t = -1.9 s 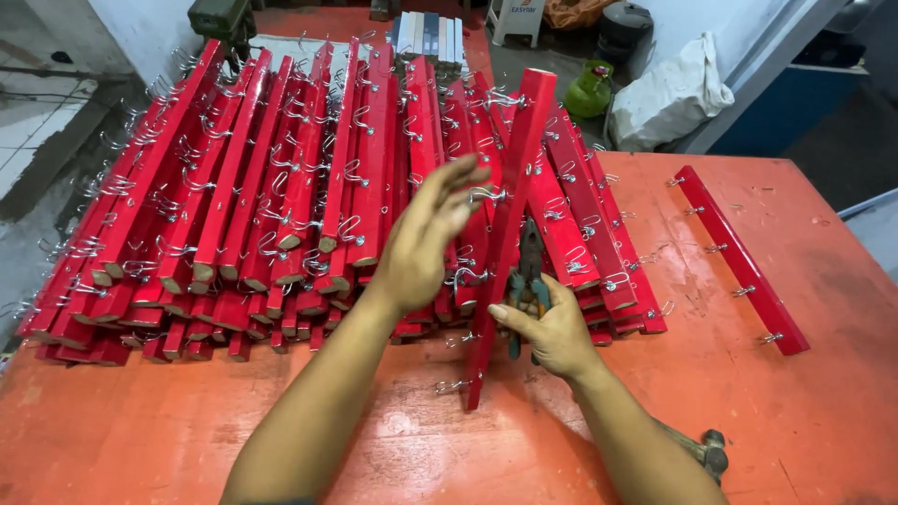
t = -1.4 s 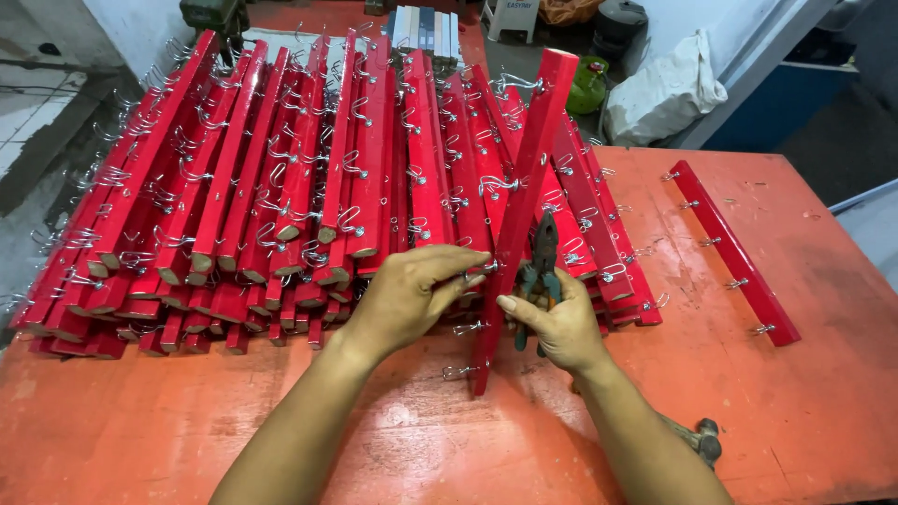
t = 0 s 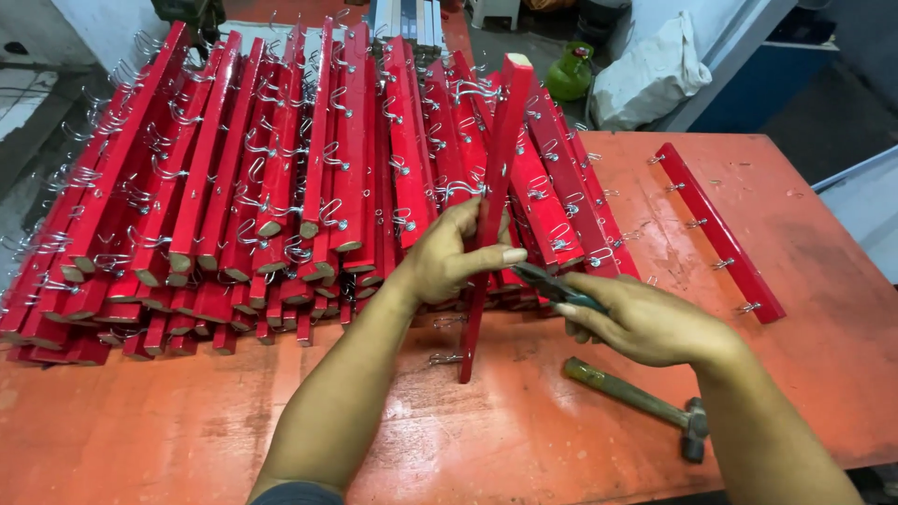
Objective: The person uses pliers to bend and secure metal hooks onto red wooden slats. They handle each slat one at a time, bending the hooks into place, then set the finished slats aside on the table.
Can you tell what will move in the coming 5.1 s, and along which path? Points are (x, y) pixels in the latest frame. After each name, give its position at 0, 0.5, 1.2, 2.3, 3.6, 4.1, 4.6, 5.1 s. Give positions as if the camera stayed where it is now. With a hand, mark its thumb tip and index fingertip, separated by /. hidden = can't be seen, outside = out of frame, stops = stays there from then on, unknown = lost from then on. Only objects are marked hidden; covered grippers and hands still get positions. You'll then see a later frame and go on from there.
red wooden slat with hooks: (491, 219) (493, 220) (494, 221) (479, 206) (650, 192) (644, 196) (527, 213) (488, 215)
pliers with teal handles: (556, 289) (553, 291) (544, 291) (515, 310) (632, 249) (633, 253) (549, 243) (519, 228)
left hand: (520, 255)/(505, 243) (517, 261)/(500, 248) (519, 256)/(503, 250) (490, 200)/(497, 212) (517, 238)/(534, 259) (486, 229)/(493, 209) (494, 171)/(506, 171) (508, 255)/(495, 178)
right hand: (570, 308)/(558, 309) (554, 300)/(557, 310) (550, 307)/(549, 314) (496, 312)/(489, 324) (685, 204)/(645, 194) (639, 200)/(626, 207) (501, 251)/(522, 240) (466, 259)/(487, 243)

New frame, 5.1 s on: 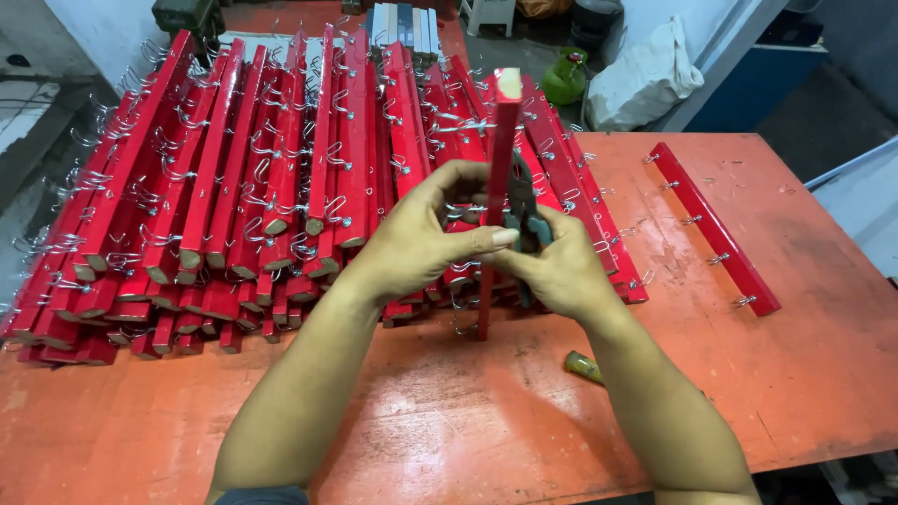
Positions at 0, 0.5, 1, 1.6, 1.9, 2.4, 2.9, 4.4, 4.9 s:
red wooden slat with hooks: (495, 205) (461, 210) (458, 206) (469, 201) (464, 200) (464, 203) (502, 201) (460, 287) (448, 303)
pliers with teal handles: (525, 217) (545, 239) (545, 239) (547, 216) (535, 225) (511, 251) (538, 204) (473, 235) (515, 196)
left hand: (517, 241)/(503, 169) (487, 239)/(483, 176) (490, 225)/(475, 190) (498, 223)/(487, 185) (491, 226)/(481, 177) (492, 217)/(480, 169) (520, 216)/(500, 160) (459, 171)/(444, 127) (445, 186)/(435, 143)
right hand: (474, 249)/(494, 233) (541, 248)/(533, 257) (562, 263)/(558, 270) (575, 236)/(544, 220) (551, 210)/(570, 265) (510, 249)/(511, 291) (499, 251)/(516, 226) (456, 279)/(466, 262) (523, 203)/(504, 205)

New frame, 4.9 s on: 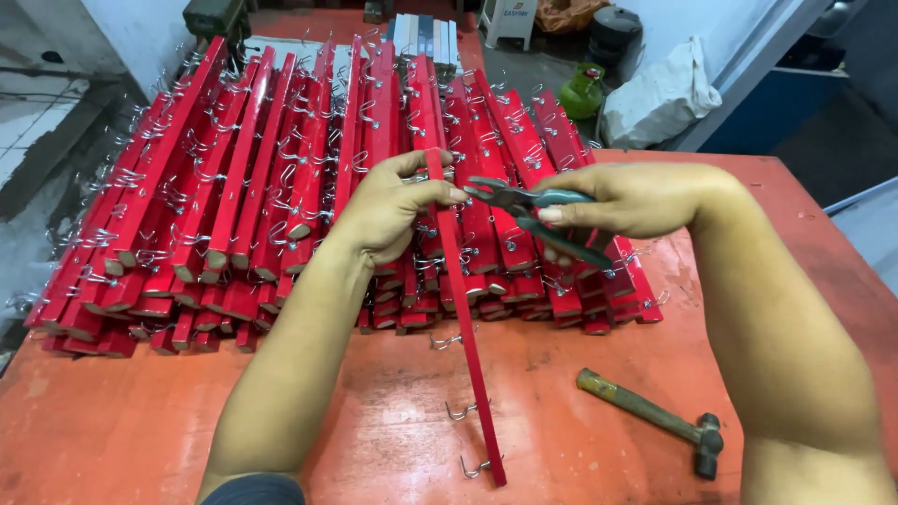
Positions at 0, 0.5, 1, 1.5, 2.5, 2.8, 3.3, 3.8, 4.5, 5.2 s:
red wooden slat with hooks: (464, 316) (457, 325) (452, 324) (458, 317) (450, 138) (446, 131) (479, 165) (482, 172) (500, 167) (500, 167)
red wooden slat with hooks: (733, 248) (733, 248) (733, 248) (733, 248) (733, 248) (733, 248) (733, 248) (733, 248) (733, 248) (717, 233)
pliers with teal handles: (536, 212) (517, 196) (481, 253) (485, 252) (514, 135) (509, 114) (486, 97) (492, 121) (676, 191) (765, 261)
left hand: (467, 200)/(458, 157) (461, 202)/(457, 160) (460, 201)/(451, 162) (468, 178)/(456, 154) (326, 93)/(309, 37) (299, 102)/(282, 48) (481, 241)/(491, 218) (484, 260)/(495, 244) (616, 260)/(612, 235) (724, 262)/(687, 249)
right hand: (544, 219)/(524, 221) (520, 200)/(517, 223) (493, 226)/(470, 278) (485, 245)/(474, 274) (513, 209)/(528, 171) (516, 193)/(529, 129) (487, 145)/(488, 103) (483, 154)/(487, 145) (650, 216)/(656, 214) (743, 287)/(767, 279)

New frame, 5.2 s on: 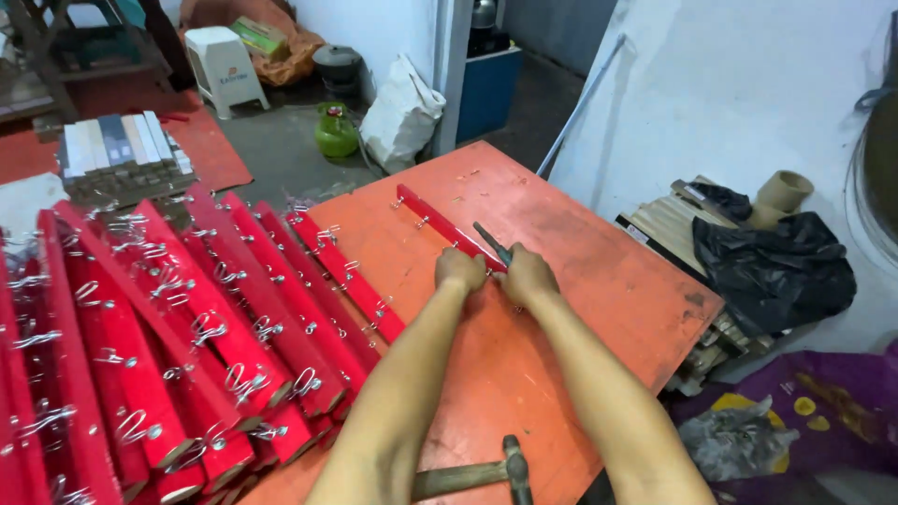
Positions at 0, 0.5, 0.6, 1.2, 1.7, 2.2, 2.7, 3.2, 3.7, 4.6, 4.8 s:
red wooden slat with hooks: (456, 238) (462, 244) (455, 244) (454, 275) (199, 472) outside outside outside outside outside outside
pliers with teal handles: (498, 250) (496, 254) (492, 254) (493, 244) (266, 360) outside outside outside outside outside outside
left hand: (481, 256)/(451, 257) (481, 246)/(455, 259) (487, 248)/(458, 260) (470, 290)/(455, 282) outside outside outside outside outside outside outside
right hand: (494, 282)/(510, 264) (488, 285)/(496, 268) (481, 287)/(490, 271) (467, 241)/(466, 257) (212, 448)/(236, 401) outside outside outside outside outside outside

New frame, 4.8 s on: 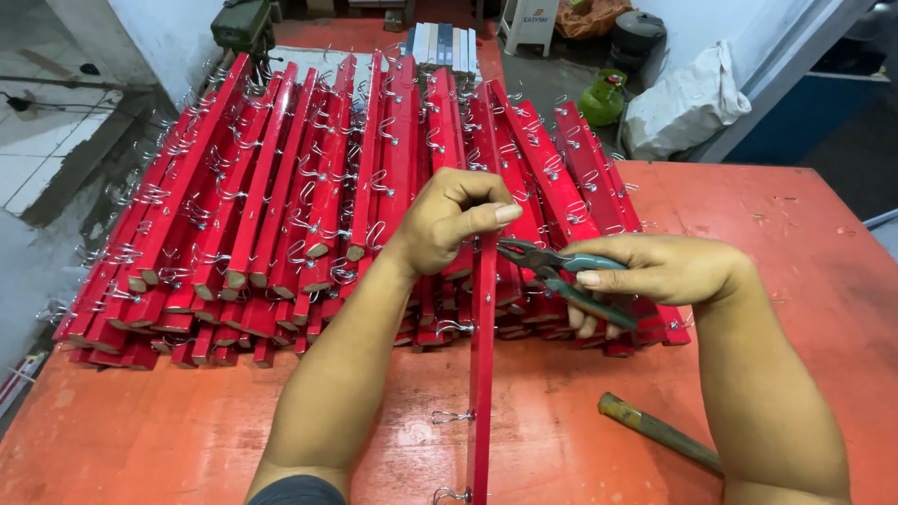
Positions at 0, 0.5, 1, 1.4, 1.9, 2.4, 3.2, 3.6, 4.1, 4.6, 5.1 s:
red wooden slat with hooks: (483, 365) (480, 362) (476, 366) (481, 372) (500, 353) (493, 343) (489, 353) (485, 358) (491, 360) (482, 355) (485, 354)
pliers with teal handles: (561, 272) (563, 260) (517, 305) (507, 314) (533, 301) (527, 290) (522, 294) (577, 315) (570, 314) (536, 342) (519, 348)
left hand: (517, 211)/(508, 230) (502, 194)/(497, 225) (496, 188)/(496, 223) (486, 170)/(498, 215) (460, 193)/(492, 169) (454, 189)/(514, 182) (521, 248)/(524, 212) (519, 263)/(515, 221) (524, 273)/(521, 224) (508, 262)/(502, 224) (494, 231)/(504, 216)
right hand: (579, 283)/(550, 294) (571, 263)/(560, 285) (536, 286)/(509, 355) (517, 302)/(484, 325) (499, 334)/(508, 314) (490, 329)/(507, 303) (491, 342)/(502, 306) (588, 320)/(569, 338) (576, 318)/(570, 341) (539, 323)/(543, 387) (519, 353)/(507, 366)

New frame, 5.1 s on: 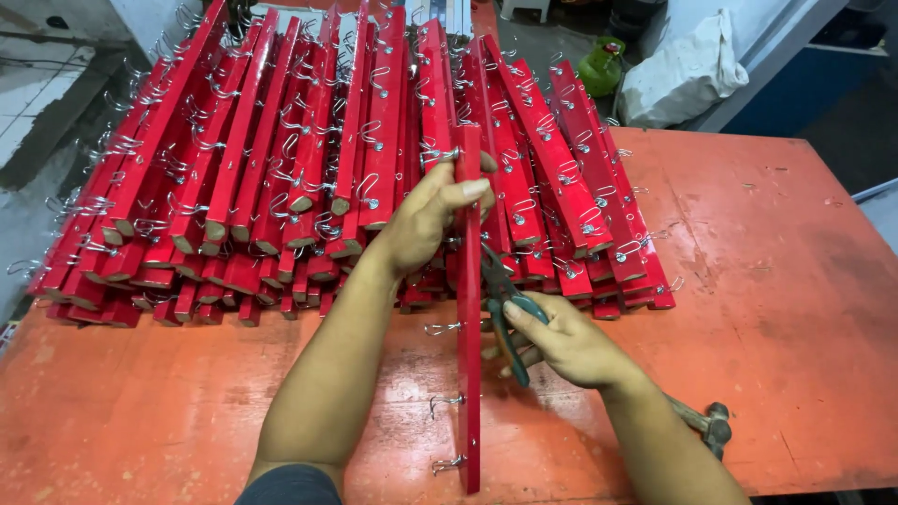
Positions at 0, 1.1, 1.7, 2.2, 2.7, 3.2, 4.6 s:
red wooden slat with hooks: (470, 309) (528, 220) (500, 230) (485, 233) (470, 230) (481, 231) (481, 224)
pliers with teal handles: (505, 306) (548, 262) (524, 275) (513, 275) (542, 287) (556, 306) (536, 296)
left hand: (481, 182)/(493, 169) (492, 271)/(497, 241) (449, 220)/(497, 190) (497, 269)/(509, 196) (501, 270)/(504, 189) (517, 287)/(520, 197) (499, 162)/(517, 169)
right hand: (505, 310)/(493, 324) (508, 288)/(519, 268) (486, 316)/(500, 282) (485, 318)/(495, 283) (538, 294)/(527, 304) (562, 308)/(533, 307) (507, 325)/(514, 290)

